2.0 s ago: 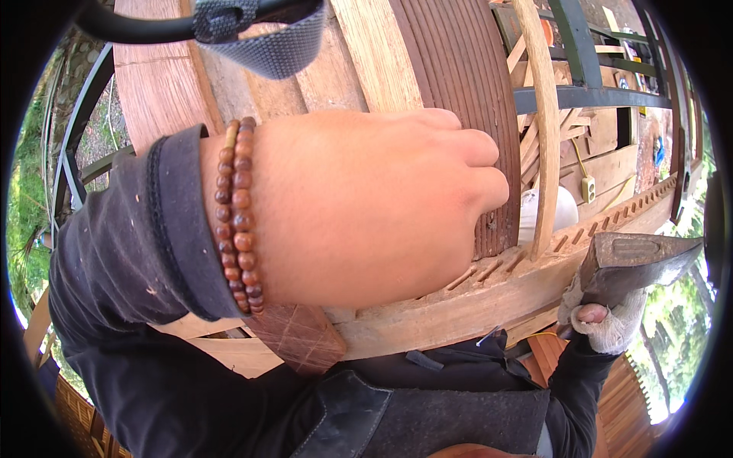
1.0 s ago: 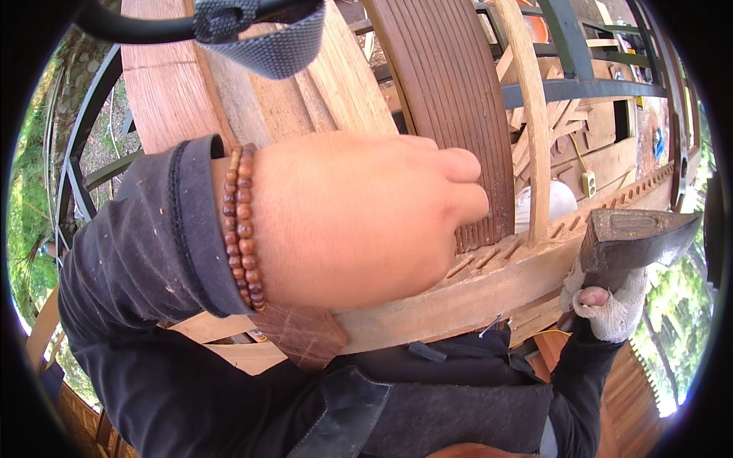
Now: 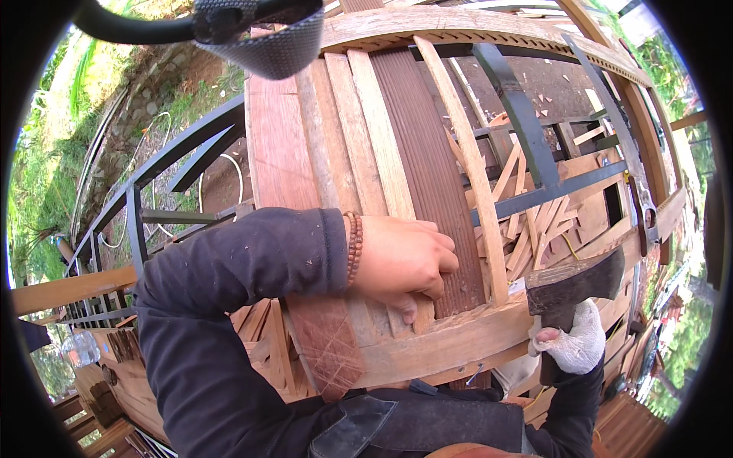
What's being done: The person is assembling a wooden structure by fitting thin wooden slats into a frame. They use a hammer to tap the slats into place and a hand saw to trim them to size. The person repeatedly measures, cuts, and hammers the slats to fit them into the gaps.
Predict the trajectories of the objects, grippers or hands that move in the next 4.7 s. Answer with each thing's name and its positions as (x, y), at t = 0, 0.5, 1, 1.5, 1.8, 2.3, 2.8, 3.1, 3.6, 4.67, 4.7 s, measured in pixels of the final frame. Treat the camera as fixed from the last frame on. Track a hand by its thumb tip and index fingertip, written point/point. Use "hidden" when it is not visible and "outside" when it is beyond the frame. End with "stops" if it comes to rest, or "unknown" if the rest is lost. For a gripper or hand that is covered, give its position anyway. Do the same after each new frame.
dark-bladed hatchet: (561, 301) (562, 302) (560, 303) (565, 304) (580, 303) (561, 300) (561, 367) (490, 381) (482, 367) hidden hidden
thin pale wooden slat: (387, 160) (393, 162) (387, 161) (389, 165) (392, 175) (402, 214) stops
thin pale wooden slat: hidden hidden hidden hidden hidden hidden hidden (520, 280) (520, 280) (456, 129) (452, 128)
left hand: (404, 319)/(421, 293) (405, 315)/(425, 292) (402, 318)/(423, 294) (399, 312)/(426, 289) (402, 308)/(430, 283) (433, 240)/(448, 224) (208, 140)/(211, 124) (214, 137)/(232, 134) (197, 142)/(218, 137) (440, 110)/(433, 131) (444, 111)/(436, 133)
right hand: (533, 338)/(556, 309) (535, 340)/(557, 300) (532, 344)/(554, 298) (540, 344)/(565, 296) (545, 345)/(575, 299) (530, 340)/(557, 295) (549, 366)/(554, 364) (495, 370)/(493, 376) (493, 355)/(497, 360) (534, 309)/(560, 270) (520, 299)/(545, 257)

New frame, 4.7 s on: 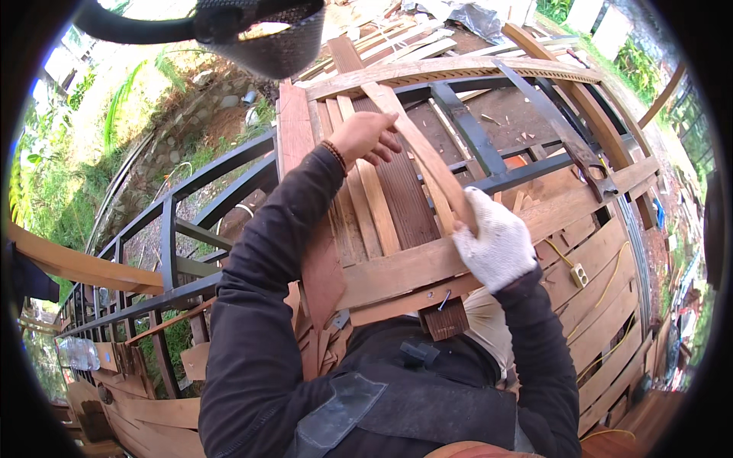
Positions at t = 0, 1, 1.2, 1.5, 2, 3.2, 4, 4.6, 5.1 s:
thin pale wooden slat: (421, 149) (390, 157) (388, 157) (387, 157) (388, 159) (386, 160) (383, 170) (391, 172) (390, 172)
left hand: (391, 116)/(392, 133) (377, 125)/(367, 126) (374, 126)/(365, 130) (374, 124)/(364, 126) (374, 125)/(360, 119) (405, 224)/(421, 212) (391, 243)/(410, 223) (391, 245)/(404, 228) (395, 246)/(407, 231)
right hand: (469, 229)/(479, 193) (411, 220)/(415, 186) (409, 221)/(414, 186) (409, 220)/(414, 185) (408, 223)/(413, 186) (440, 253)/(433, 233) (447, 271)/(432, 236) (453, 276)/(437, 242) (453, 277)/(437, 245)

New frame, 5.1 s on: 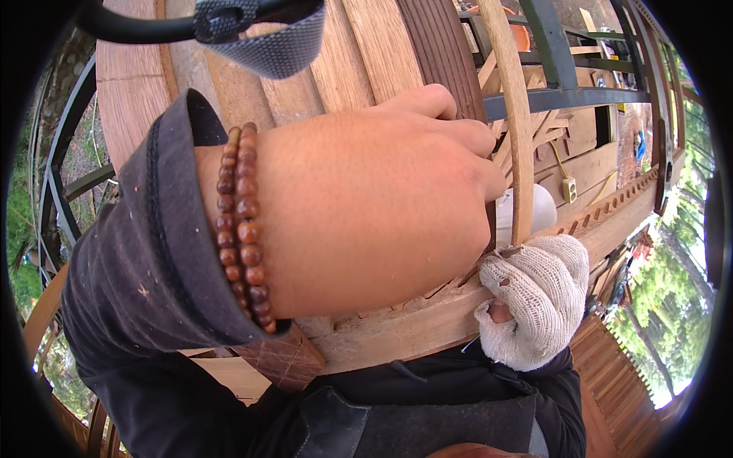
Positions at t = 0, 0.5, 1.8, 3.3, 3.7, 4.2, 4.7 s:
thin pale wooden slat: (387, 52) (385, 52) (404, 79) stops
thin pale wooden slat: hidden hidden hidden (526, 145) (579, 249) (644, 164) (491, 48)
left hand: (406, 262)/(433, 231) (398, 269)/(433, 230) outside outside/(309, 427) (565, 419)/(413, 394) (485, 227)/(448, 187) outside
right hand: (491, 309)/(486, 274) (486, 310)/(485, 271) (570, 314)/(593, 304) (498, 189)/(497, 184) (554, 259)/(556, 257) (564, 298)/(596, 269) (510, 298)/(544, 258)

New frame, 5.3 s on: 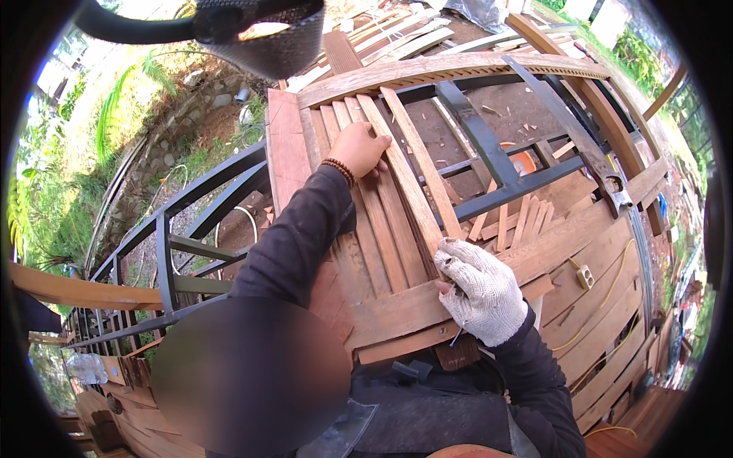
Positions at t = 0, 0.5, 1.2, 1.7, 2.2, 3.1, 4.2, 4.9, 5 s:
thin pale wooden slat: (403, 174) (407, 173) (404, 174) (404, 172) (405, 182) (398, 173) (404, 180) (368, 167) (347, 163)
left hand: (389, 138)/(381, 140) (390, 139)/(379, 134) (388, 141)/(376, 142) (446, 235)/(441, 223) (423, 277)/(440, 252) (422, 278)/(439, 254) (419, 276)/(437, 251) (350, 243)/(369, 244) (324, 223)/(340, 223)
right hand: (445, 286)/(443, 259) (450, 284)/(448, 258) (447, 287)/(442, 262) (449, 288)/(450, 263) (463, 293)/(461, 273) (456, 290)/(459, 273) (451, 293)/(462, 279) (596, 188)/(603, 180) (592, 186)/(599, 184)

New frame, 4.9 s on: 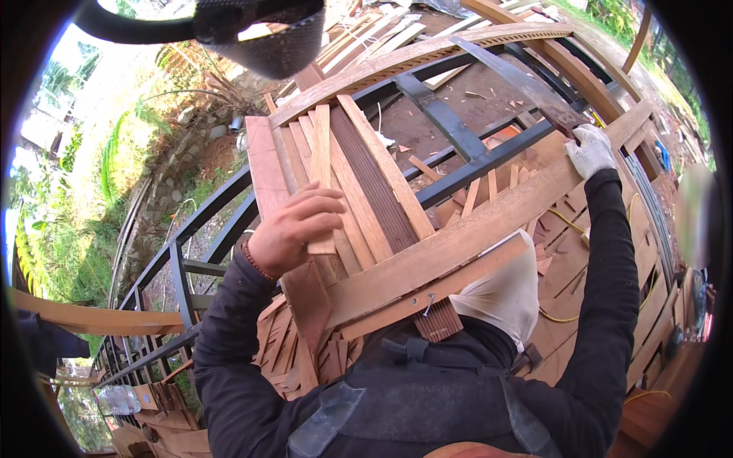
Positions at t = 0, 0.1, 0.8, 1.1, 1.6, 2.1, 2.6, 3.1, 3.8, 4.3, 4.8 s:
hand saw with reddish-brown handle: (533, 92) (531, 91) (643, 195) (604, 209) (582, 173) (360, 206) (322, 225) (330, 222) (325, 210) (317, 197) (328, 209)
thin pale wooden slat: (322, 166) (301, 165) (479, 162) (477, 159) (378, 159) (221, 282) (228, 280) (217, 291) (211, 307) (211, 314) (215, 314)
left hand: (319, 232)/(333, 230) (292, 218)/(303, 215) (568, 175)/(556, 160) (556, 162)/(542, 152) (516, 136)/(490, 129) (258, 192)/(253, 201) (263, 190)/(261, 208) (255, 200)/(254, 211) (255, 203)/(252, 212) stops
right hand: (570, 142)/(576, 132) (565, 141)/(573, 137) (600, 305)/(619, 269) (578, 286)/(583, 284) (580, 277)/(582, 272) (447, 271)/(444, 246) (419, 300)/(412, 268) (410, 313)/(411, 300) (395, 313)/(385, 283) (383, 302)/(372, 267) (388, 305)/(375, 268)

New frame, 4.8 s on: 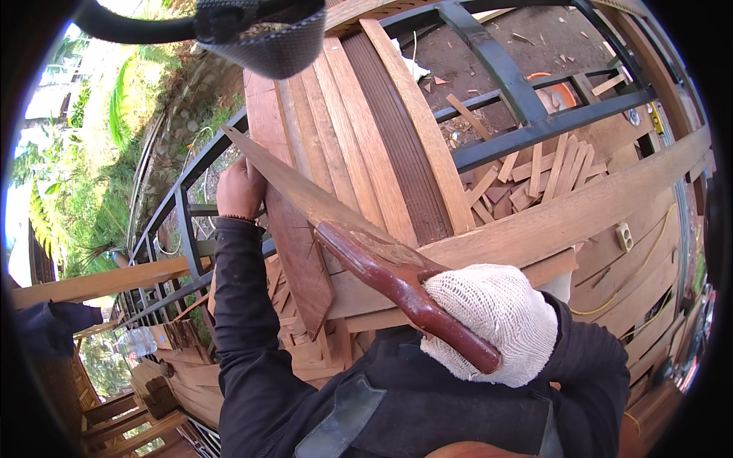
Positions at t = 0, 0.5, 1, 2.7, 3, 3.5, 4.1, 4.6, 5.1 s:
hand saw with reddish-brown handle: (326, 214) (292, 193) (314, 210) (301, 218) (304, 214) (448, 181) (590, 83) (597, 99) (597, 99)
thin pale wooden slat: (214, 281) hidden hidden hidden hidden (227, 257) (325, 133) (405, 110) (381, 107)
left hand: (256, 158)/(254, 160) (258, 157)/(258, 160) (256, 154)/(259, 162) (261, 149)/(263, 160) (266, 144)/(266, 148) (264, 141)/(267, 153) (451, 244)/(469, 239) (467, 223)/(496, 223) (431, 210)/(450, 206)
right hand: (400, 332)/(391, 285) (382, 316)/(377, 277) (396, 322)/(389, 282) (390, 319)/(393, 293) (391, 318)/(395, 288) (510, 307)/(516, 293) (604, 206)/(626, 160) (480, 280)/(475, 264) (466, 257)/(458, 239)

